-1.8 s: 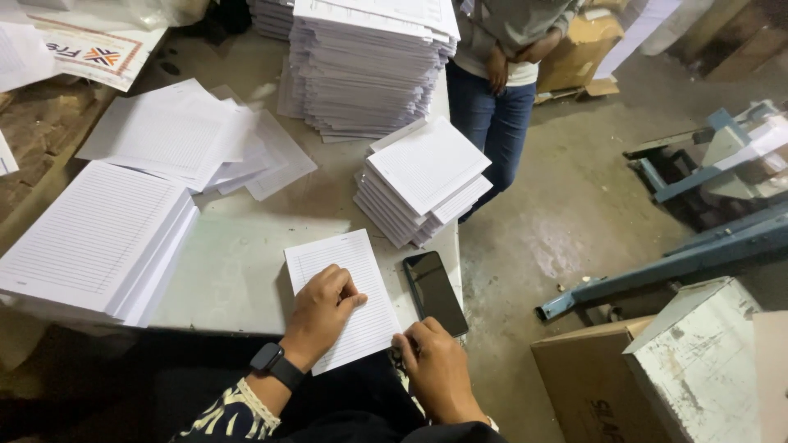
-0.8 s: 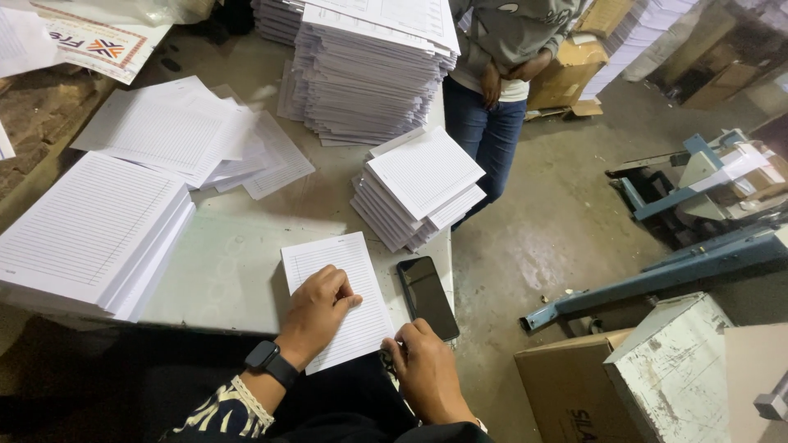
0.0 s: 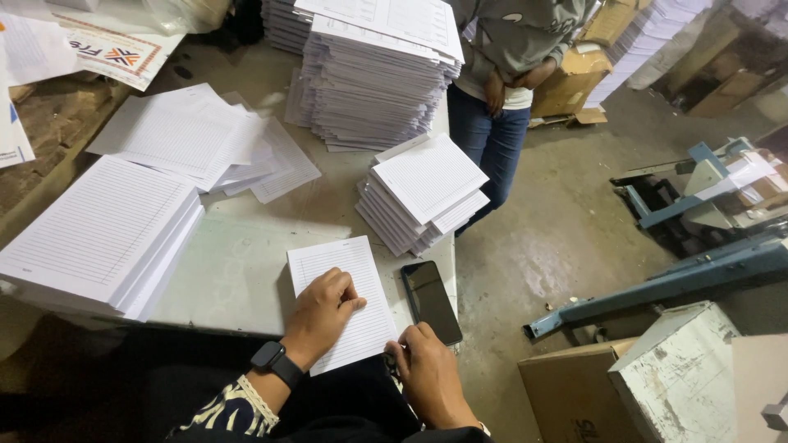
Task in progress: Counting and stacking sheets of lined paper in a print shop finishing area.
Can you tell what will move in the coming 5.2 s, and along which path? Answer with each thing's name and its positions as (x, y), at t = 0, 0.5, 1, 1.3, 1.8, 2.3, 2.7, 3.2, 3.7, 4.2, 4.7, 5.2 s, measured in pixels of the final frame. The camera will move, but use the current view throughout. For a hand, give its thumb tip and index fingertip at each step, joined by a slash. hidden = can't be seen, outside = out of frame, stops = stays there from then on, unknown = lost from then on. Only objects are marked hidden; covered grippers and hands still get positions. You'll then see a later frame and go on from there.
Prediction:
left hand: (362, 303)/(347, 306) (363, 305)/(348, 307) (360, 303)/(345, 304) (359, 303)/(344, 306) (363, 304)/(348, 306) (363, 301)/(349, 302) (360, 300)/(345, 303) (359, 302)/(344, 303) (359, 300)/(351, 282) (347, 307)/(349, 289) (344, 306)/(346, 303) (356, 297)/(348, 298)
right hand: (391, 344)/(404, 353) (459, 305)/(527, 240) (518, 344)/(653, 260) (421, 352)/(429, 298) (599, 388)/(585, 242) unknown

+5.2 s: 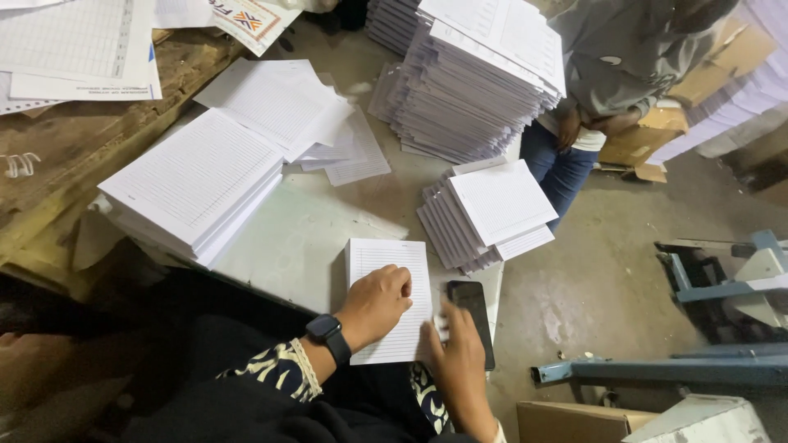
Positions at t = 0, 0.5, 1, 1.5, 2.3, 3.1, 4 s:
left hand: (407, 299)/(401, 298) (413, 294)/(411, 281) (414, 285)/(382, 243) (387, 283)/(412, 262) (393, 284)/(363, 224) (411, 286)/(410, 271) (396, 282)/(410, 270)
right hand: (428, 321)/(440, 300) (436, 349)/(440, 362) (436, 349)/(444, 367) (419, 350)/(410, 339) (421, 350)/(411, 337) (417, 352)/(407, 340) (401, 339)/(402, 327)

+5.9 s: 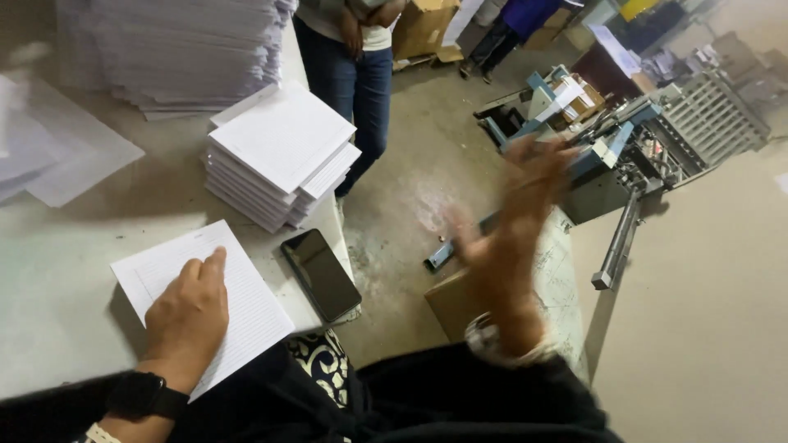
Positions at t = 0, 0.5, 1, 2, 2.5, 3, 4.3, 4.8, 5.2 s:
left hand: (217, 281)/(219, 249) (204, 285)/(213, 250) (209, 284)/(213, 252) (210, 282)/(212, 251) (205, 284)/(212, 251) (202, 286)/(209, 252) (211, 284)/(206, 260) (209, 283)/(204, 278) (209, 282)/(204, 279)
right hand: (455, 187)/(534, 149) (429, 267)/(434, 252) (276, 334)/(281, 325) (273, 336)/(283, 316) (238, 384)/(233, 343) (254, 333)/(253, 345) (276, 337)/(288, 339) (254, 335)/(280, 333) (261, 336)/(283, 335)

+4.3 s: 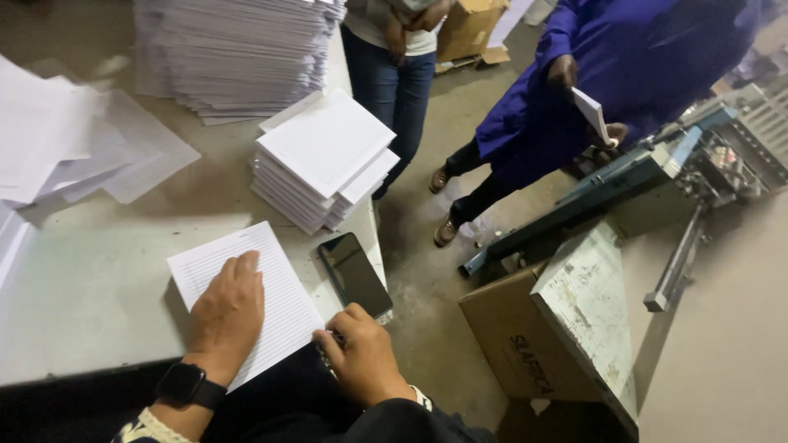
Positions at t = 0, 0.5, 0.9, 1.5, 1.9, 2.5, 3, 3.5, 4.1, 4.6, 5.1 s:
left hand: (260, 278)/(257, 255) (258, 276)/(254, 271) (258, 276)/(254, 273) (256, 277)/(252, 272) (255, 278)/(250, 272) (250, 276)/(253, 274) (248, 278)/(256, 274) (240, 282)/(250, 271) stops
right hand: (317, 333)/(328, 336) (298, 329)/(321, 330) (304, 331)/(323, 331) (309, 328)/(327, 327) (305, 326)/(326, 329) (308, 329)/(328, 331) (321, 320)/(333, 324) (309, 322)/(324, 325) (314, 313)/(333, 322) (313, 315)/(329, 319) (308, 319)/(322, 325)

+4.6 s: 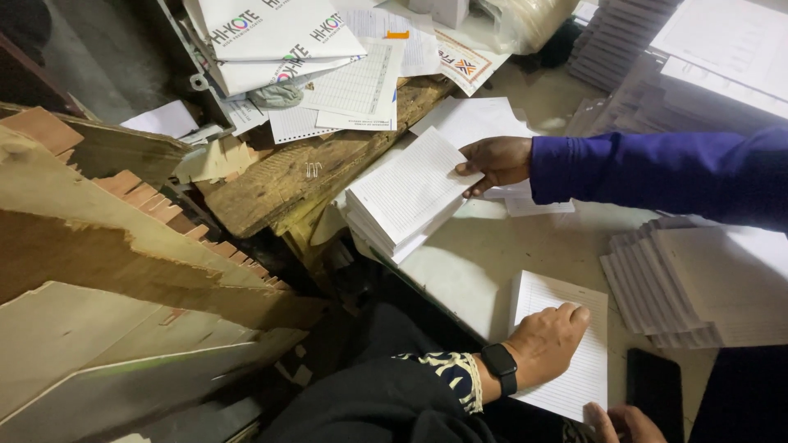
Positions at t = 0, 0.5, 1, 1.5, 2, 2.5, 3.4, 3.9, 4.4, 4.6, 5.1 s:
thin bundle of lined paper: (415, 185) (415, 185) (415, 185) (415, 185) (415, 185) (415, 185) (415, 185) (447, 200) (488, 216) (506, 228) (498, 227)
left hand: (563, 330)/(576, 325) (561, 331)/(577, 325) (562, 330)/(575, 326) (561, 335)/(581, 324) (563, 328)/(577, 327) (564, 330)/(578, 326) (556, 311)/(557, 305) (438, 227)/(450, 232) (442, 229)/(449, 226) (428, 238)/(440, 235) (417, 234)/(424, 230)
right hand: (588, 404)/(597, 421) (590, 406)/(596, 422) (589, 405)/(595, 423) (593, 408)/(599, 423) (592, 409)/(597, 423) (592, 409)/(598, 423) (592, 411)/(603, 412) (566, 402)/(569, 391) (567, 399)/(571, 398) stops

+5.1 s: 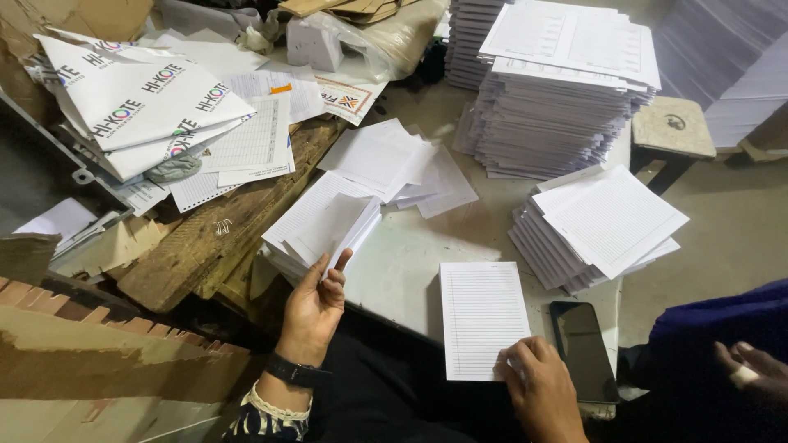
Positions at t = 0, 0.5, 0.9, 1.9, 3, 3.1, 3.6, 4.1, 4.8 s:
left hand: (325, 258)/(336, 252) (327, 259)/(336, 257) (339, 266)/(348, 260) (333, 264)/(357, 262) (333, 265)/(350, 258) (333, 265)/(350, 259) (336, 265)/(353, 262) (343, 269)/(352, 260) (344, 269)/(348, 259)

